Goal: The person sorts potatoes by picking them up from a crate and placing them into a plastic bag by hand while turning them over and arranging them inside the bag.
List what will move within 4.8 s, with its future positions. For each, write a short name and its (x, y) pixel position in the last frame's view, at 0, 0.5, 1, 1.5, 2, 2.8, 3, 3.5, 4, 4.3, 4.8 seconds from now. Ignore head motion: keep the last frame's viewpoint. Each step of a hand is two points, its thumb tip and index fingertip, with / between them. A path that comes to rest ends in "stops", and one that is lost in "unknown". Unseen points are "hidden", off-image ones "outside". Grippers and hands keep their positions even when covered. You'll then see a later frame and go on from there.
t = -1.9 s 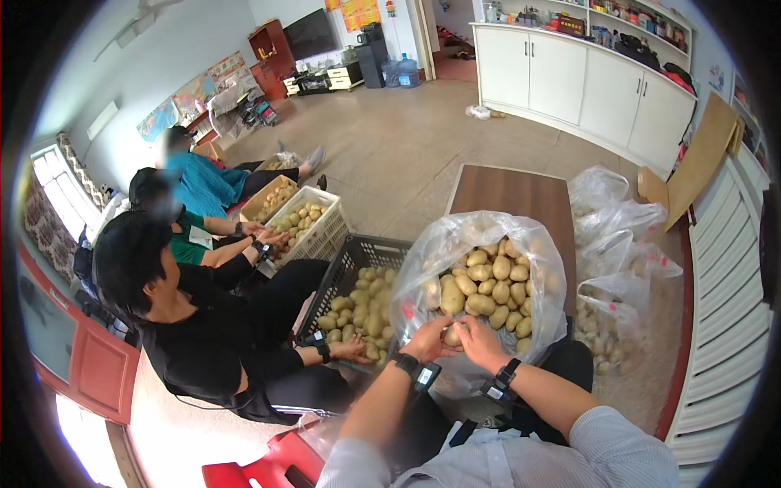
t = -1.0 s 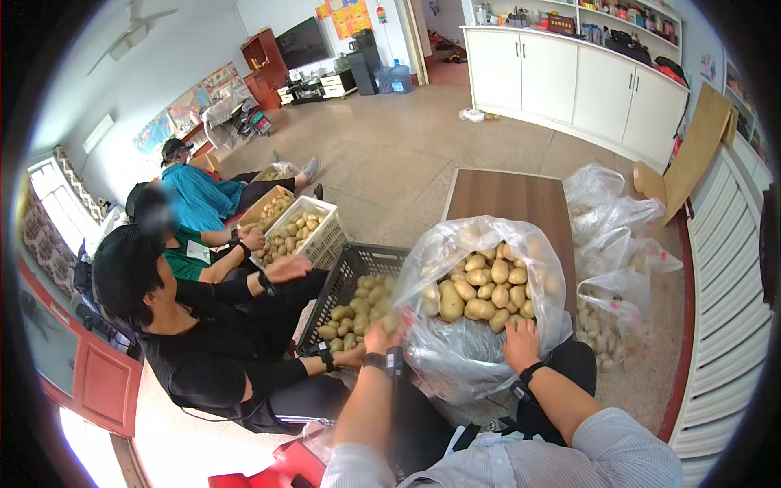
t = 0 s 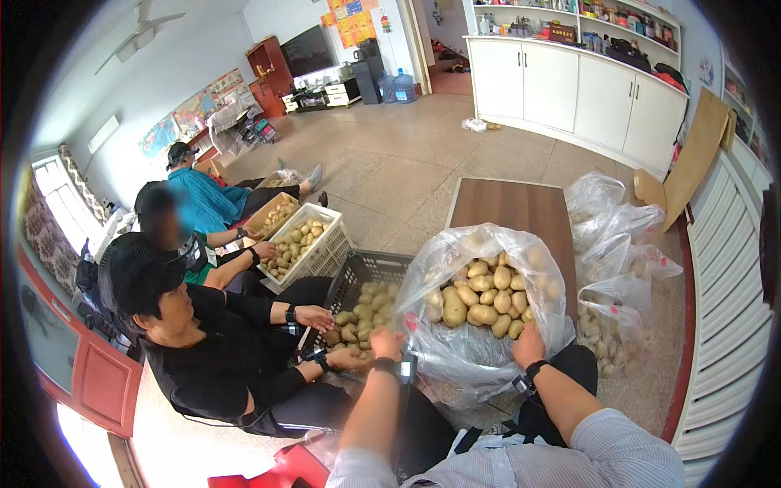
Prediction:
oblong yellow potato: (502, 326) (503, 327) (453, 341) (438, 330) (406, 326) hidden hidden hidden hidden hidden hidden
yellow potato: hidden hidden (517, 327) (517, 327) (517, 327) (517, 327) (517, 329) (464, 337) (430, 331) (424, 330) (423, 330)
left hand: (394, 328)/(391, 328) (419, 323)/(419, 323) (452, 325)/(458, 332) (436, 318)/(444, 326) (398, 315)/(408, 317) (376, 329)/(384, 333) (374, 329)/(380, 333) (429, 321)/(437, 326) (419, 312)/(437, 326) (416, 313)/(428, 324) (414, 313)/(425, 321)
right hand: (520, 340)/(525, 329) (504, 335)/(512, 320) (458, 336)/(459, 334) (498, 345)/(505, 335) (519, 354)/(524, 341) (513, 354)/(522, 337) (510, 348)/(521, 331) (460, 345)/(462, 329) (476, 341)/(477, 300) (601, 429)/(670, 397) (660, 448)/(725, 407)

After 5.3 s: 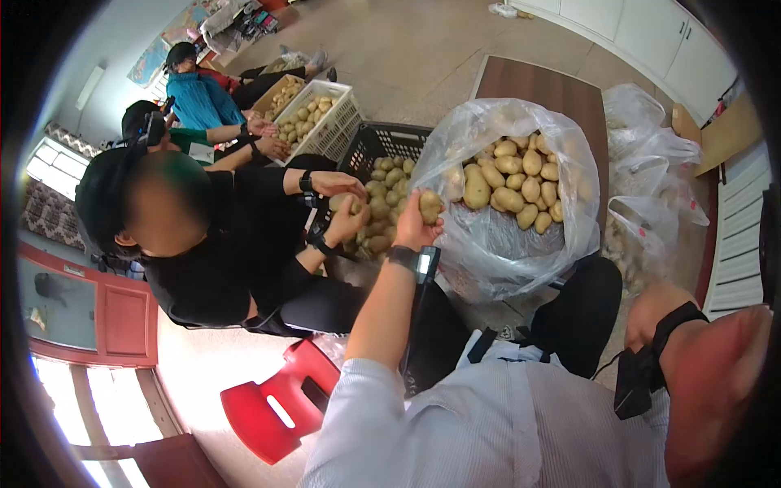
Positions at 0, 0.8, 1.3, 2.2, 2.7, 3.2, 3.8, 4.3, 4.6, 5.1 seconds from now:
yellow potato: (527, 216) (527, 216) (527, 216) (526, 218) (525, 233) (523, 242) (484, 225) (453, 222) (421, 207) (385, 217)
oblong yellow potato: (509, 199) (509, 199) (509, 199) (509, 199) (509, 199) (509, 199) (509, 199) (509, 199) (503, 222) (503, 230)
left hand: (415, 190)/(434, 195) (366, 213)/(376, 210) (380, 206)/(388, 211) (411, 202)/(413, 204) (415, 204)/(417, 206) (421, 205)/(426, 207) (447, 204)/(447, 211) (453, 208)/(457, 217) (413, 195)/(424, 200) (374, 210)/(389, 213)

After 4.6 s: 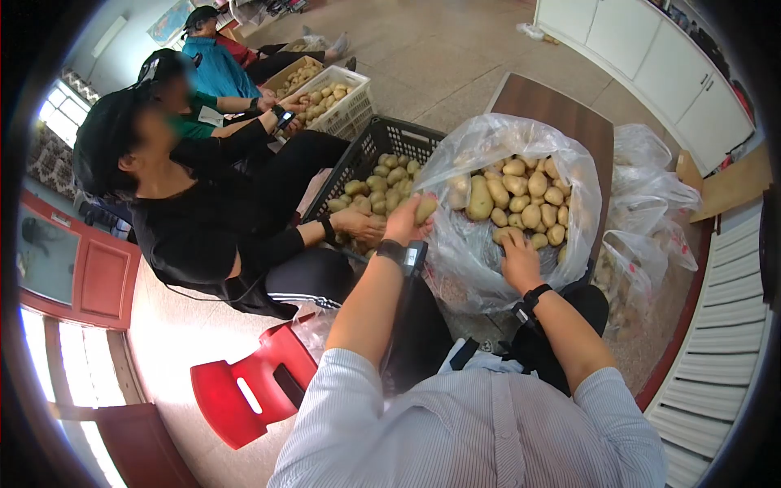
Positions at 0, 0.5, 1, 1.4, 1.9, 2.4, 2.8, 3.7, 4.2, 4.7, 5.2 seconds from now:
yellow potato: (425, 209) (385, 213) hidden hidden hidden hidden hidden hidden hidden hidden hidden
oblong yellow potato: (504, 235) (502, 243) (503, 260) (511, 261) (494, 239) (467, 244) (417, 209) hidden hidden hidden hidden
left hand: (419, 195)/(429, 202) (376, 203)/(390, 210) (394, 224)/(377, 227) (385, 210)/(390, 215) (438, 208)/(436, 211) (469, 226)/(471, 232) (406, 201)/(412, 204) (484, 241)/(481, 253) (487, 276)/(483, 265) (487, 254)/(488, 267) (485, 263)/(484, 273)
right hand: (508, 256)/(504, 239) (513, 253)/(510, 239) (515, 265)/(509, 250) (512, 271)/(515, 251) (489, 246)/(493, 247) (477, 232)/(472, 258) (480, 268)/(488, 268) (514, 280)/(515, 276) (543, 266)/(564, 263) (528, 247)/(519, 255) (533, 263)/(526, 272)

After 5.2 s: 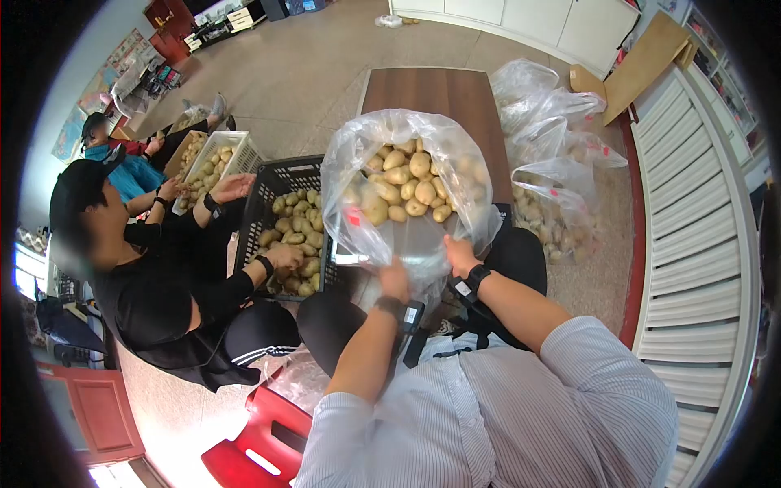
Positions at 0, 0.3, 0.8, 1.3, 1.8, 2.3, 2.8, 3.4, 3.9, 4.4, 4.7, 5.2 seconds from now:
clear plastic bag of potatoes: (409, 199) (408, 206) stops
round brownish potato: hidden hidden hidden hidden hidden hidden hidden (414, 218) (415, 217) (410, 213) (377, 238) (315, 232)
left hand: (397, 256)/(403, 265) (397, 264)/(402, 272) (388, 270)/(385, 271) (363, 256)/(354, 253) (354, 213)/(353, 209) (321, 202)/(317, 200) (335, 212)/(328, 208) (380, 239)/(379, 237) (381, 241)/(384, 240) (379, 240)/(381, 241) (368, 231)/(380, 236) (303, 227)/(316, 221)
right hand: (444, 235)/(444, 246) (438, 250)/(442, 261) (442, 252)/(447, 265) (439, 212)/(447, 201) (399, 143)/(409, 128) (421, 127)/(431, 106) (436, 198)/(437, 181) (461, 218)/(467, 213) (423, 228)/(420, 213) (413, 224)/(407, 203) (378, 239)/(383, 229) (410, 245)/(408, 228)

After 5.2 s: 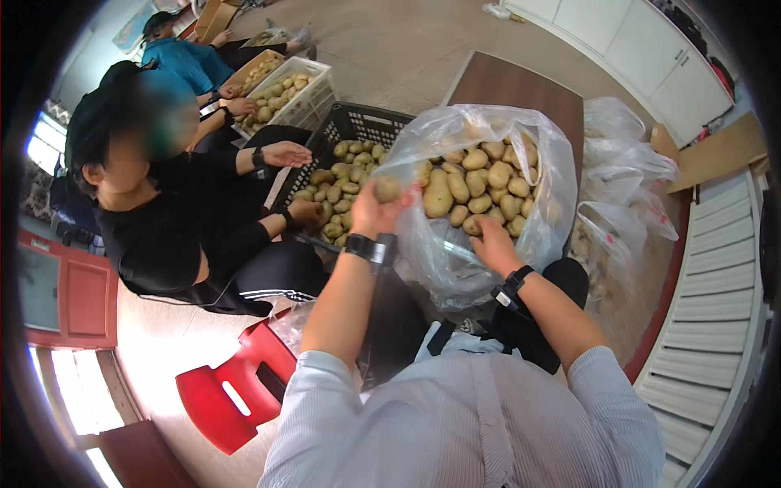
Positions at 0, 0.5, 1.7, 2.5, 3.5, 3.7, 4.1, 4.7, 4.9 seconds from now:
yellow potato: (473, 224) (468, 230) (439, 211) (388, 191) hidden hidden hidden hidden hidden
small yellow potato: hidden hidden hidden hidden hidden (486, 245) (483, 234) (433, 216) (420, 204)
left hand: (375, 179)/(389, 179) (334, 193)/(343, 192) (406, 186)/(411, 192) (389, 178)/(393, 179) (364, 203)/(357, 210) (362, 211)/(352, 212) (370, 188)/(372, 187) (434, 200)/(437, 206) (419, 192)/(423, 196)
right hand: (474, 237)/(478, 219) (473, 244)/(471, 218) (436, 214)/(438, 219) (478, 244)/(485, 229) (494, 254)/(493, 241) (490, 254)/(492, 239) (479, 239)/(486, 229) (440, 214)/(442, 213) (459, 222)/(464, 214)

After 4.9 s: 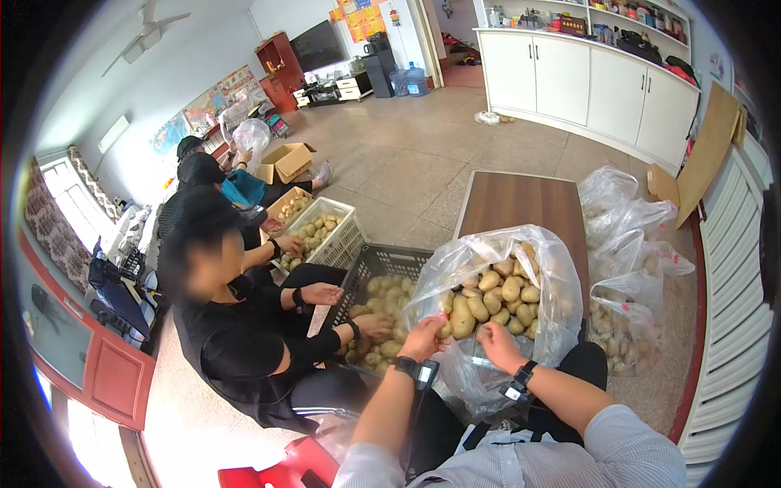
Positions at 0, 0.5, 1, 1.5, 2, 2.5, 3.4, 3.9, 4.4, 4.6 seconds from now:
small yellow potato: (444, 329) (410, 324) hidden hidden hidden hidden hidden hidden hidden hidden
small yellow potato: hidden hidden hidden hidden (512, 331) (512, 331) (499, 336) (498, 336) (457, 333) (441, 328)
left hand: (441, 319)/(446, 322) (402, 317)/(408, 318) (398, 328)/(396, 330) (399, 331)/(393, 336) (404, 339)/(393, 340) (402, 340)/(392, 341) (414, 322)/(415, 319) (429, 322)/(432, 322) (452, 324)/(455, 327) (442, 318)/(445, 322)
right hand: (479, 338)/(483, 330) (524, 337)/(535, 321) (527, 343)/(536, 327) (526, 347)/(529, 331) (522, 340)/(527, 316) (516, 340)/(517, 325) (503, 348)/(500, 343) (495, 345)/(497, 331) (456, 342)/(459, 323) (473, 342)/(476, 323)

